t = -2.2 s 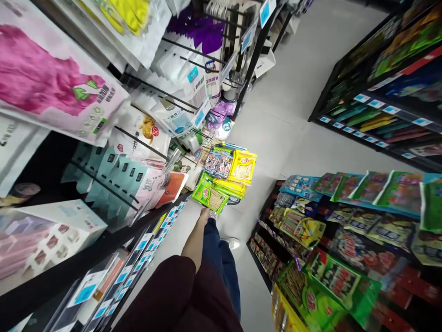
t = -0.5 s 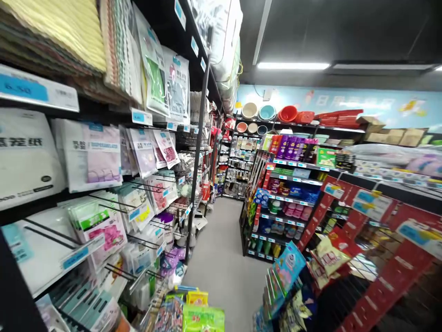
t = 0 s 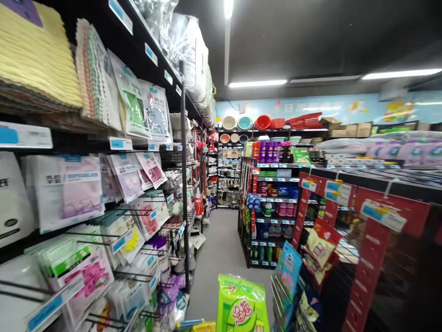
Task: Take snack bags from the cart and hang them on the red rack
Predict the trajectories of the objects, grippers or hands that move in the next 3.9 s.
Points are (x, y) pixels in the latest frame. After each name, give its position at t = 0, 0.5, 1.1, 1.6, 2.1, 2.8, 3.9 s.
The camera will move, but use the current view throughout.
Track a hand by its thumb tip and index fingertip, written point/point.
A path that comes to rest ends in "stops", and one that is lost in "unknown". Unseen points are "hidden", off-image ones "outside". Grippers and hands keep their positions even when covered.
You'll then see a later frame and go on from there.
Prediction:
green snack bag of fish strips: hidden (250, 314) (238, 321) hidden hidden outside outside

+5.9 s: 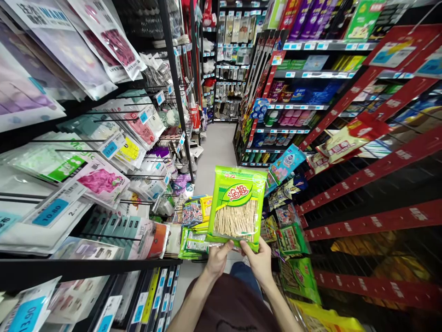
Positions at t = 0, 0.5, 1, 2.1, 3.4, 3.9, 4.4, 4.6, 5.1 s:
right hand: (241, 241)/(245, 244) (243, 248)/(248, 249) (243, 250)/(247, 248) (244, 250)/(247, 249) (240, 245)/(243, 245) stops

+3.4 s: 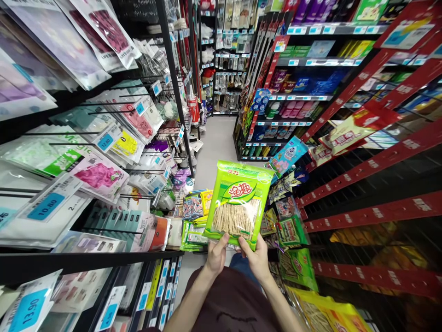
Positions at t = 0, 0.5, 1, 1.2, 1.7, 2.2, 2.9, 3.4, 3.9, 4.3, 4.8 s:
green snack bag of fish strips: (238, 204) (239, 204) (239, 204) (239, 204) (240, 204) (240, 205) (239, 206) (239, 204) (237, 204) (237, 208) (245, 210)
right hand: (240, 237)/(244, 237) (241, 238)/(244, 238) (241, 238)/(244, 239) (241, 237)/(244, 238) (242, 238)/(245, 240) (241, 239)/(245, 239) (242, 238)/(245, 240) (242, 237)/(245, 237) (240, 238)/(242, 235) (240, 248)/(241, 240) (241, 248)/(242, 242)

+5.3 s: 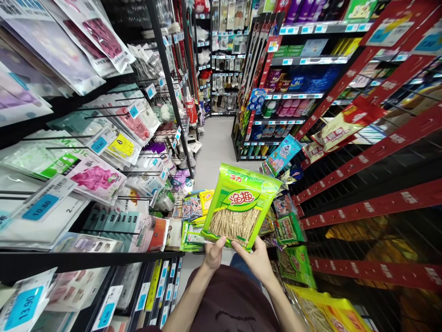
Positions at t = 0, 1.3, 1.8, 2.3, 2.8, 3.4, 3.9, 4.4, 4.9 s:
green snack bag of fish strips: (239, 207) (236, 206) (236, 209) (238, 208) (257, 227) (251, 225) (243, 223) stops
right hand: (233, 244)/(236, 235) (229, 237)/(231, 231) (240, 233)/(236, 229) (246, 230)/(246, 223) (293, 226)/(288, 221) (279, 223)/(280, 219) (268, 220)/(268, 216) (266, 219)/(265, 214) (267, 219)/(264, 214)

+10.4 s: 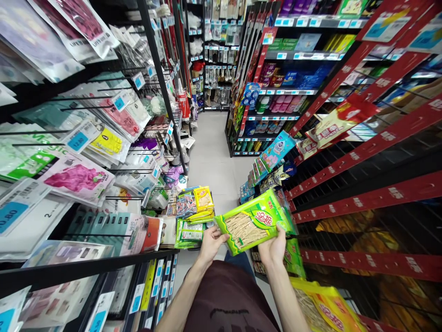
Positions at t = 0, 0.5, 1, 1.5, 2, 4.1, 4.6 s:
green snack bag of fish strips: (253, 223) (252, 222) (251, 223) (252, 222) (252, 223) (282, 260) (273, 244)
left hand: (230, 236)/(228, 227) (228, 233)/(227, 225) (228, 233)/(226, 226) (228, 233)/(227, 225) (227, 233)/(226, 226) (252, 283)/(261, 284) (240, 258)/(243, 251)

